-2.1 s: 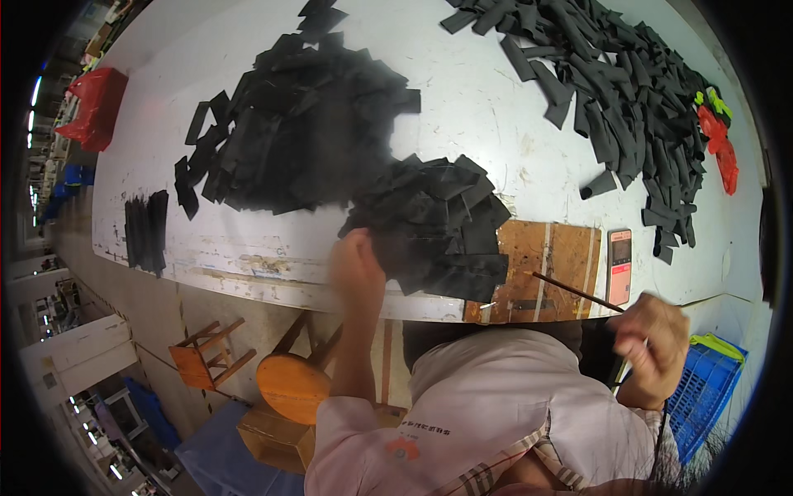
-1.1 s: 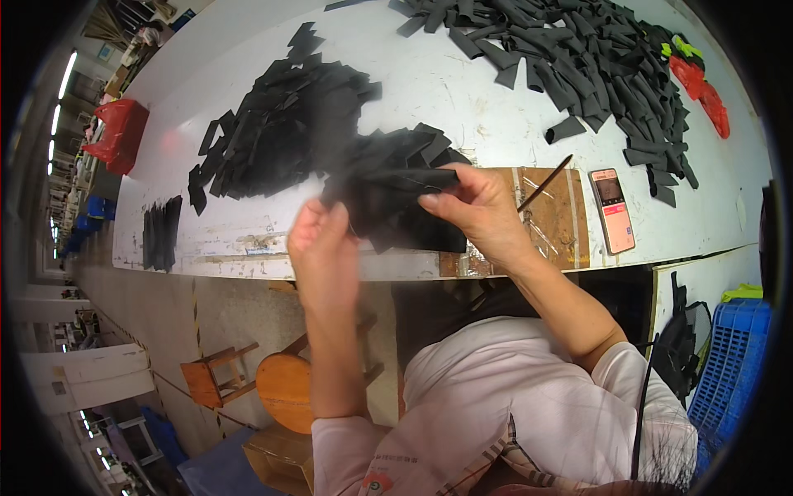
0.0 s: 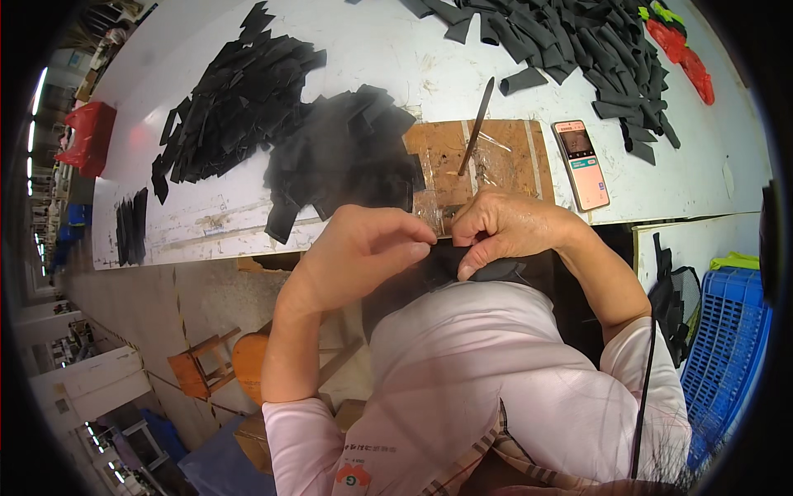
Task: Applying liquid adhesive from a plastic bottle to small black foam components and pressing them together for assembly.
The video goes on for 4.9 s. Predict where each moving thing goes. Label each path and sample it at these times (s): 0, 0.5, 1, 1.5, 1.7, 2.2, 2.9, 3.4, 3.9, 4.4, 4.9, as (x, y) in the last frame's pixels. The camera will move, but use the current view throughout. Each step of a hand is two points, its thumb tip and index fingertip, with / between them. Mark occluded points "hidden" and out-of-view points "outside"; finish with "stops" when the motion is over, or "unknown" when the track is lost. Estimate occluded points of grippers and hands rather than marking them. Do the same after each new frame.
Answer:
black fabric sleeve: (465, 262) (463, 260) (478, 265) (447, 199) (451, 194) (429, 191) (466, 217) (480, 165) (459, 131) (432, 116) (473, 118)
left hand: (421, 251)/(427, 241) (434, 250)/(430, 245) (437, 253)/(441, 249) (449, 235)/(442, 231) (439, 221)/(436, 221) (425, 208)/(418, 203) (443, 236)/(445, 191) (462, 155)/(464, 132) (435, 132)/(454, 118) (424, 121)/(426, 110) (495, 128)/(489, 118)
right hand: (463, 279)/(490, 249) (462, 265)/(469, 251) (471, 259)/(470, 251) (464, 237)/(466, 222) (458, 221)/(458, 215) (452, 207)/(455, 200) (469, 208)/(471, 220) (496, 145)/(503, 152) (471, 120)/(472, 139) (471, 142)/(472, 125) (473, 154)/(478, 154)

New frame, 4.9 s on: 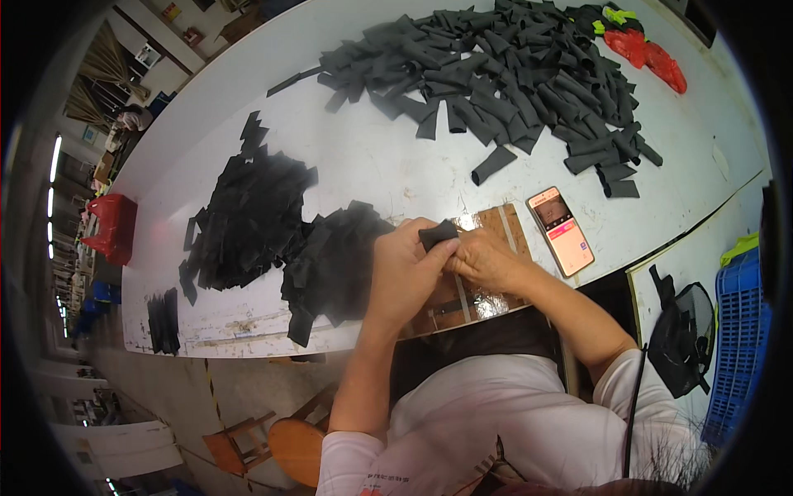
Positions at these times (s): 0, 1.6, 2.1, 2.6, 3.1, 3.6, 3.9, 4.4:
black fabric sleeve: hidden (368, 272) (408, 337) (423, 317) (423, 320) (404, 357) hidden hidden
left hand: (453, 247)/(448, 238) (354, 261)/(335, 245) (409, 318)/(397, 284) (390, 363)/(388, 339) (401, 355)/(402, 348) (396, 341)/(391, 325) (402, 333)/(395, 316) (399, 336)/(394, 313)
right hand: (446, 265)/(452, 260) (428, 332)/(432, 311) (420, 335)/(410, 340) (421, 318)/(414, 329) (424, 316)/(415, 332) (421, 380)/(444, 362) (420, 354)/(426, 349) (423, 336)/(422, 341)

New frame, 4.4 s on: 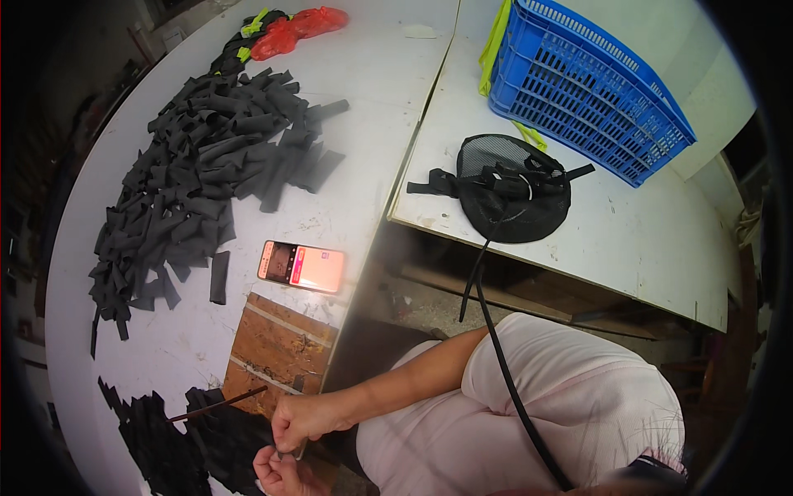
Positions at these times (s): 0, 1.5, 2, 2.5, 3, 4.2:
black fabric sleeve: hidden (208, 402) (207, 395) (199, 398) (198, 418) hidden
left hand: (275, 458)/(261, 446) (205, 412)/(199, 397) (200, 412)/(185, 404) (200, 396)/(193, 387) (177, 442)/(176, 427) (303, 456)/(296, 449)
right hand: (280, 448)/(287, 449) (202, 390)/(219, 392) (207, 391)/(213, 383) (226, 402)/(227, 393) (225, 403)/(229, 387) (276, 443)/(289, 438)

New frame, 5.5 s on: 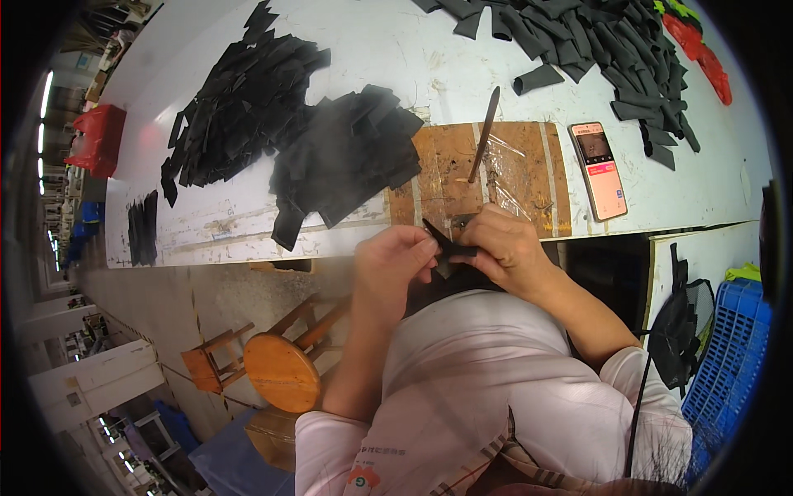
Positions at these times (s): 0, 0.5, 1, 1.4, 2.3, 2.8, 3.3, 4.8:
black fabric sleeve: (446, 247) (471, 243) (466, 234) (467, 236) (448, 235) (408, 216) (438, 214) (446, 124)
left hand: (429, 239)/(430, 237) (445, 245)/(444, 239) (445, 254)/(444, 249) (437, 253)/(443, 248) (437, 247)/(432, 230) (422, 243)/(402, 219) (416, 231)/(411, 212) (415, 120)/(447, 96)
right hand: (476, 257)/(473, 242) (470, 242)/(464, 239) (478, 249)/(479, 237) (482, 258)/(475, 244) (461, 240)/(463, 234) (449, 240)/(447, 229) (440, 234)/(443, 241) (481, 106)/(485, 140)

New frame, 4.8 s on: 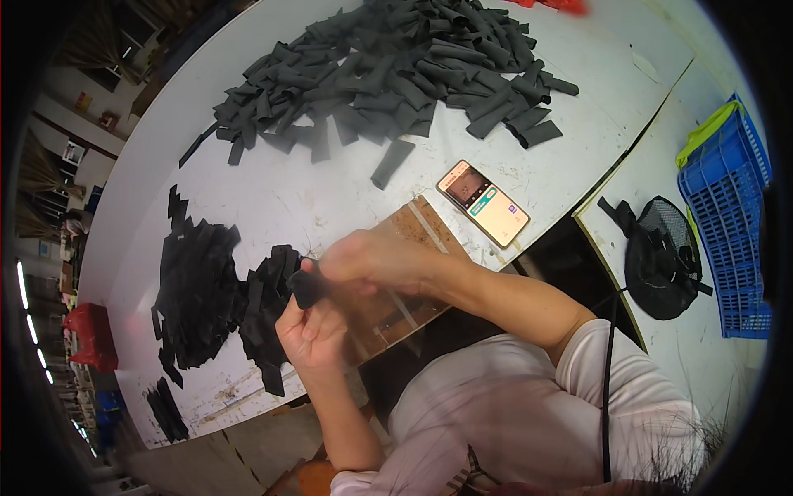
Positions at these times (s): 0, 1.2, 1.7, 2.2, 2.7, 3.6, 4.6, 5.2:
black fabric sleeve: (307, 285) (309, 283) (336, 262) (340, 266) (325, 279) hidden hidden hidden
black fabric sleeve: hidden hidden hidden hidden hidden hidden (347, 326) (365, 313)
left hand: (291, 289)/(302, 259) (305, 296)/(296, 285) (347, 270)/(337, 260) (345, 275)/(337, 257) (289, 289)/(289, 273) (321, 292)/(317, 294) (327, 340)/(305, 327) (320, 332)/(311, 326)
right hand: (317, 263)/(337, 281) (334, 288)/(332, 265) (353, 285)/(360, 274) (356, 274)/(355, 267) (344, 291)/(353, 285) (382, 320)/(383, 322) (343, 327)/(347, 320) (363, 319)/(366, 307)

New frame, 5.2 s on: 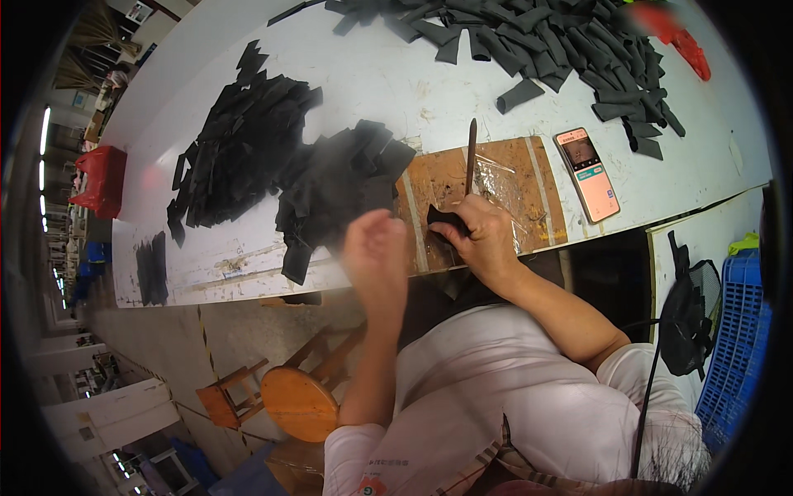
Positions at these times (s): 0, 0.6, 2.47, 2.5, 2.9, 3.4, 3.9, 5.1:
black fabric sleeve: (446, 223) (441, 226) (442, 262) (443, 261) (441, 238) (439, 210) (469, 258) (469, 160)
left hand: (395, 222)/(384, 214) (427, 241)/(429, 247) (426, 249)/(424, 252) (426, 249)/(423, 252) (425, 247)/(419, 245) (419, 244)/(411, 225) (456, 279)/(459, 229) (445, 158)/(443, 133)
right hand: (440, 228)/(451, 217) (454, 243)/(462, 242) (451, 249)/(458, 245) (452, 249)/(458, 243) (445, 252)/(448, 245) (447, 240)/(446, 246) (470, 228)/(468, 234) (465, 139)/(474, 160)

